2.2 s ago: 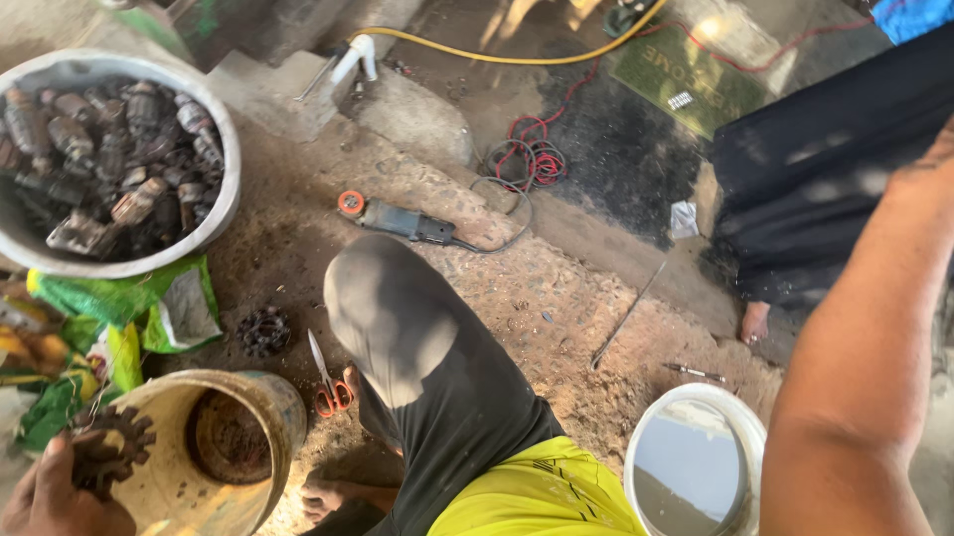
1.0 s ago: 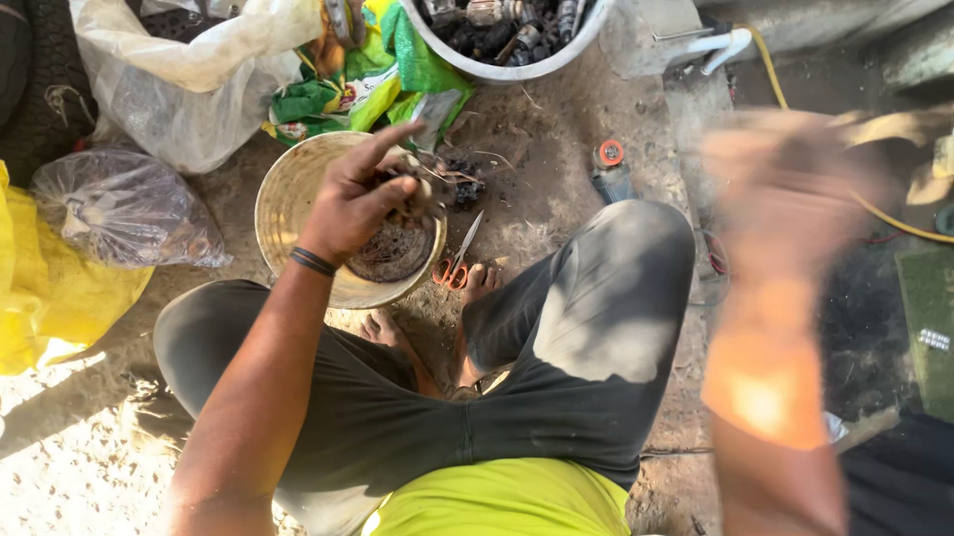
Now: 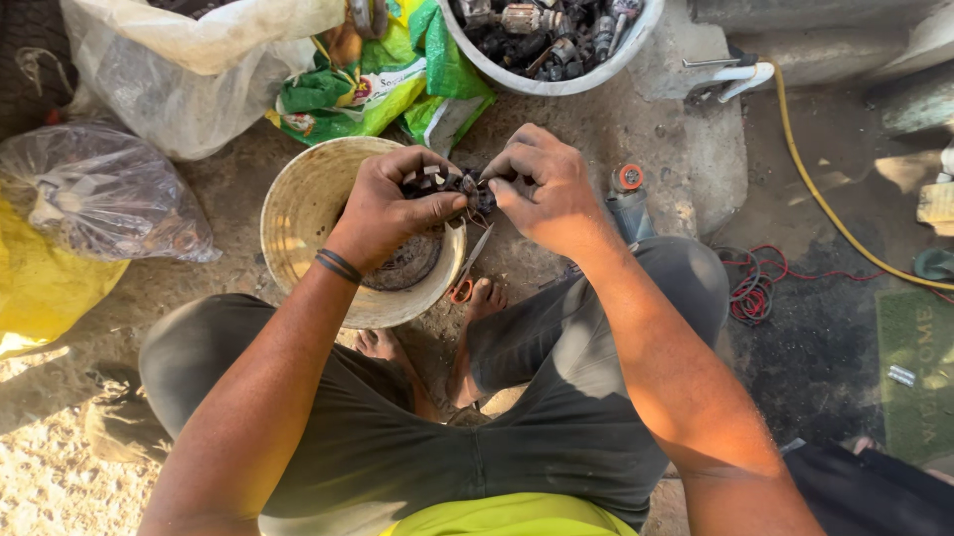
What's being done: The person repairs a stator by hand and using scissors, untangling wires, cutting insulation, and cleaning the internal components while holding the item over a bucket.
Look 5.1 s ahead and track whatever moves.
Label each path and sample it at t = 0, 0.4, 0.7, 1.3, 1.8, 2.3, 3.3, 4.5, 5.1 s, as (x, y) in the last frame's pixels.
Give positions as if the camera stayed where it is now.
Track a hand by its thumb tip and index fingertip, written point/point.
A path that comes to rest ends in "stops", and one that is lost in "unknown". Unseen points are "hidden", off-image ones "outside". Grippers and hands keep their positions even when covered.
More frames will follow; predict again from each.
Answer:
toothed metal stator with copper windings: (435, 188) (438, 189) (428, 193) (424, 187) (419, 178) (424, 191) (417, 181) (422, 186) (421, 189)
long thin copper wire: (474, 205) (493, 175) (491, 167) (462, 193) (483, 178) (477, 186) (510, 215) (497, 271) (506, 284)
left hand: (461, 199)/(452, 180) (459, 201)/(449, 190) (450, 203)/(435, 186) (451, 198)/(437, 186) (448, 190)/(432, 177) (447, 203)/(427, 189) (443, 195)/(428, 185) (445, 196)/(425, 187) (447, 198)/(432, 189)
right hand: (493, 186)/(491, 176) (502, 165)/(509, 160) (508, 155)/(518, 156) (474, 196)/(475, 183) (506, 177)/(517, 178) (499, 179)/(511, 179) (492, 176)/(500, 172) (492, 188)/(500, 183) (471, 194)/(468, 187)

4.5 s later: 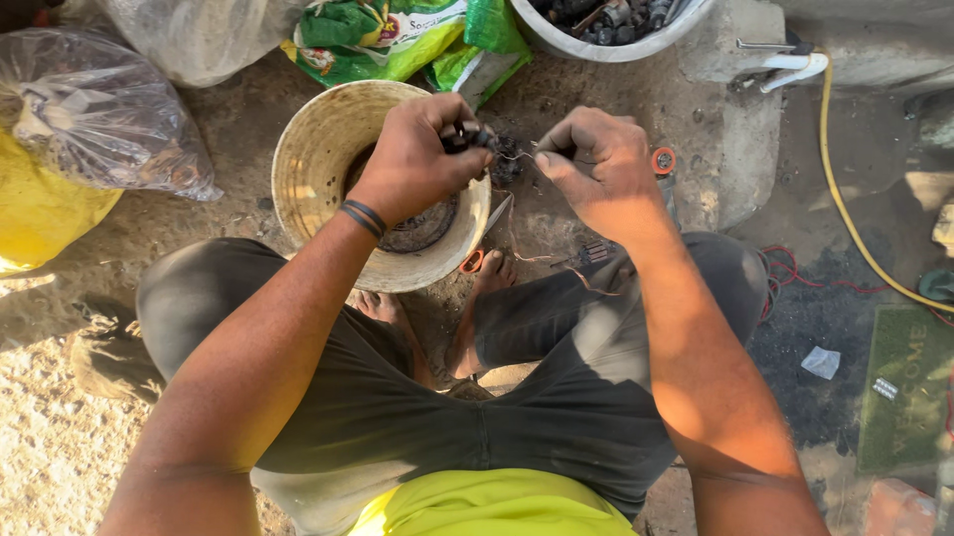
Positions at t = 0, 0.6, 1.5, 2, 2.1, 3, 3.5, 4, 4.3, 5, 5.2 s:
long thin copper wire: (534, 246) (540, 261) (588, 207) (538, 233) (520, 217) (500, 232) (524, 284) (585, 213) (584, 191) (553, 205) (536, 139)
right hand: (543, 155)/(552, 151) (517, 159)/(516, 151) (540, 136)/(544, 122) (524, 148)/(526, 140) (524, 151)/(527, 142) (522, 152)/(527, 148) (548, 142)/(552, 141) (517, 162)/(518, 146) (520, 164)/(524, 157) (558, 120)/(557, 121) (559, 131)/(559, 128)

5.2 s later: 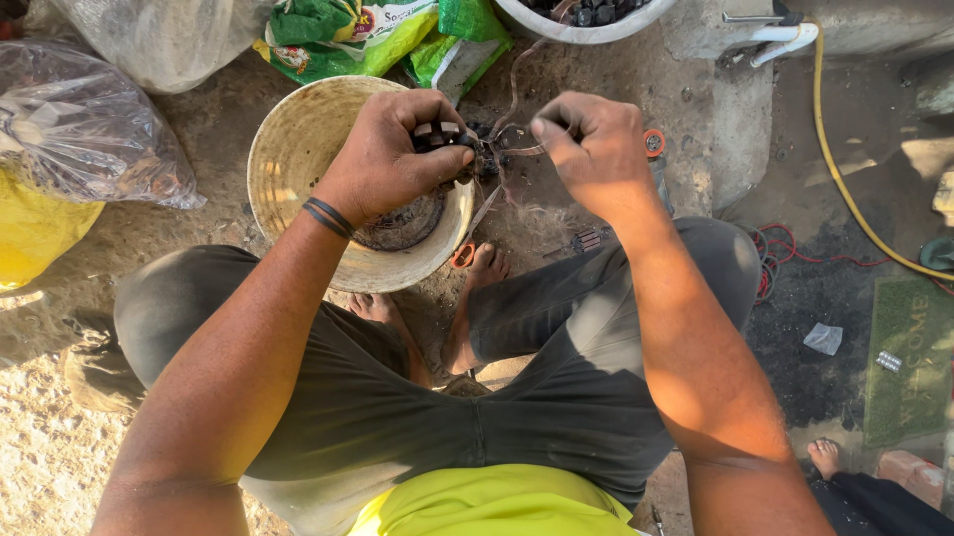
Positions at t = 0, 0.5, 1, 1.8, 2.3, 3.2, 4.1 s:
long thin copper wire: (517, 134) (597, 156) (629, 156) (662, 148) (635, 155) (662, 210) (734, 179)
left hand: (471, 156)/(457, 141) (480, 171)/(464, 147) (475, 152)/(457, 136) (467, 145)/(455, 129) (480, 163)/(469, 140) (474, 150)/(467, 136) (449, 131)/(452, 124)
right hand: (539, 124)/(540, 122) (502, 152)/(490, 135) (503, 146)/(497, 132) (531, 141)/(515, 138) (517, 150)/(501, 115) (525, 131)/(530, 128) (771, 54)/(765, 76)

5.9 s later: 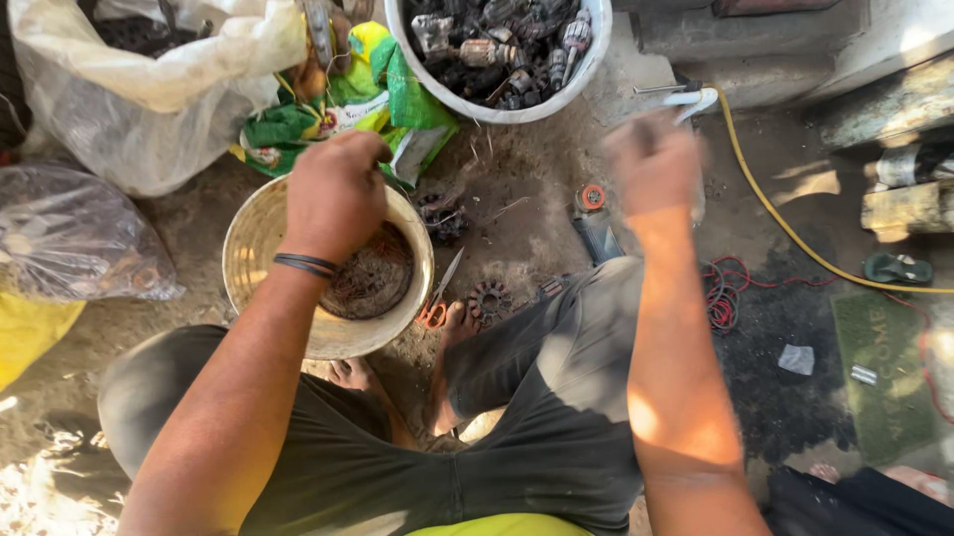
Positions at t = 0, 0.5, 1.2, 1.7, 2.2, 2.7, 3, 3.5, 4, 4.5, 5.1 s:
long thin copper wire: (499, 149) (439, 203) (460, 213) (419, 221) (474, 192) (394, 237) (431, 201) (423, 188) (443, 173) (403, 200) (357, 194)
left hand: (368, 166)/(382, 161) (424, 180)/(427, 174) (472, 231)/(440, 227) (399, 139)/(412, 162) (473, 212)/(449, 209) (363, 120)/(383, 146) (450, 170)/(426, 173) (413, 153)/(414, 167) (438, 184)/(440, 184) (418, 165)/(398, 174) (328, 127)/(348, 131)
right hand: (608, 147)/(606, 148) (423, 240)/(420, 172) (456, 217)/(464, 186) (393, 285)/(391, 277) (473, 183)/(474, 170) (393, 272)/(396, 261) (437, 226)/(436, 218) (460, 198)/(465, 198) (460, 182)/(470, 182) (441, 240)/(430, 227) (397, 259)/(400, 249)

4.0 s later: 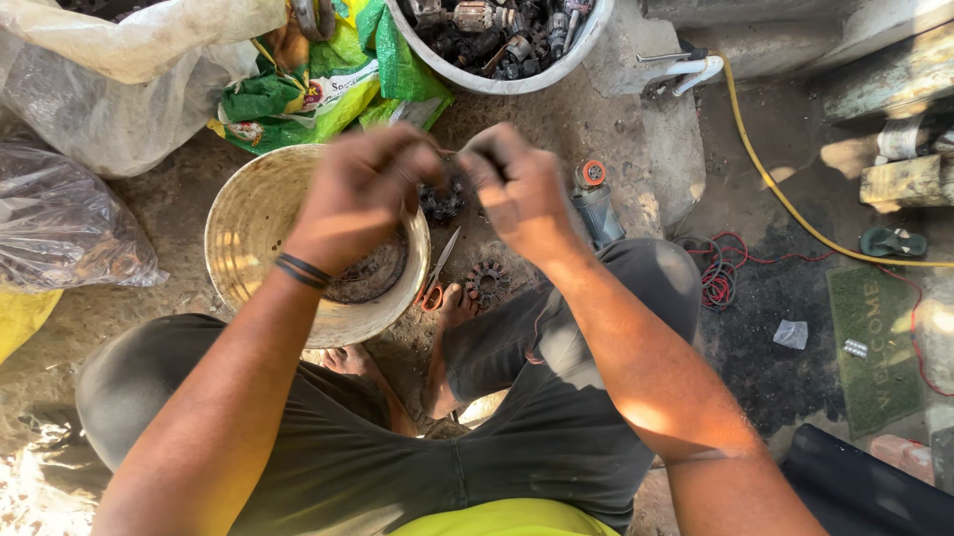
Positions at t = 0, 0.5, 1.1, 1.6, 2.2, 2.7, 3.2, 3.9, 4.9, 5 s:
toothed metal stator with copper windings: (486, 283) (486, 283) (486, 283) (486, 283) (486, 283) (486, 283) (486, 283) (537, 213) (424, 190) (422, 189)
long thin copper wire: (440, 153) (404, 182) (354, 177) (418, 172) (406, 219) (375, 201) (353, 187) hidden (314, 295) (314, 295)
left hand: (436, 165)/(437, 166) (412, 145)/(390, 156) (309, 105)/(332, 109) (440, 179)/(420, 175) (415, 174)/(400, 186) (397, 175)/(385, 173) (371, 194)/(354, 186) (407, 195)/(383, 169) (415, 175)/(423, 162) (415, 176)/(424, 162)
right hand: (459, 162)/(469, 161) (440, 227)/(428, 214) (393, 248)/(396, 237) (460, 159)/(471, 162) (421, 243)/(416, 235) (527, 193)/(547, 155) (580, 236)/(599, 198) (608, 206)/(632, 151) (472, 187)/(452, 154) (475, 184)/(458, 166)

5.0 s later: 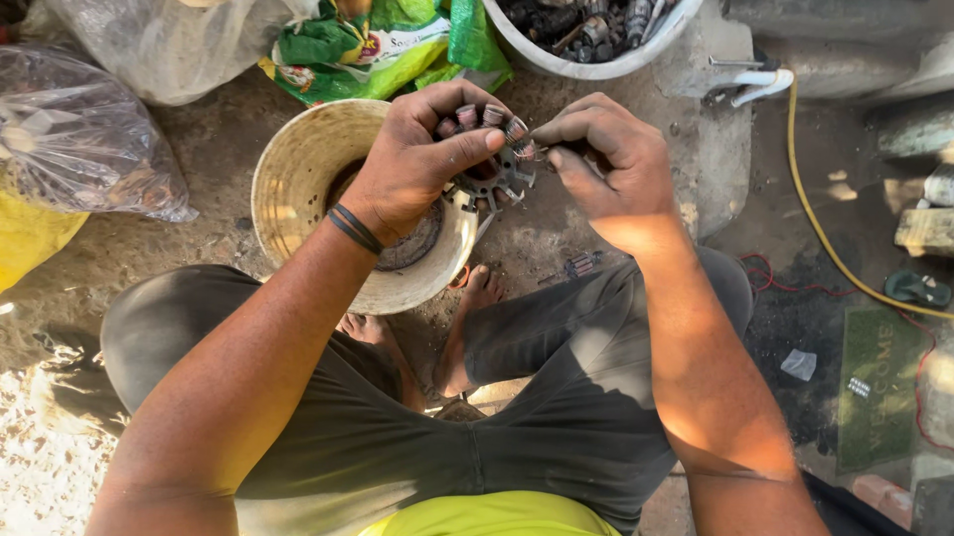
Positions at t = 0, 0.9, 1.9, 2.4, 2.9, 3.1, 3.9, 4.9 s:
toothed metal stator with copper windings: (486, 153) (476, 153) (453, 129) (466, 142) (474, 163) (472, 165) (438, 145) (440, 132)
left hand: (500, 134)/(508, 122) (504, 147)/(498, 125) (467, 120)/(462, 92) (488, 140)/(483, 109) (494, 154)/(490, 127) (488, 156)/(493, 129) (458, 129)/(454, 115) (459, 126)/(457, 101)
right hand: (556, 155)/(543, 132) (567, 132)/(569, 131) (500, 162)/(499, 129) (508, 142)/(513, 130) (531, 146)/(532, 141) (536, 148)/(527, 143) (508, 140)/(507, 131) (499, 168)/(511, 177)

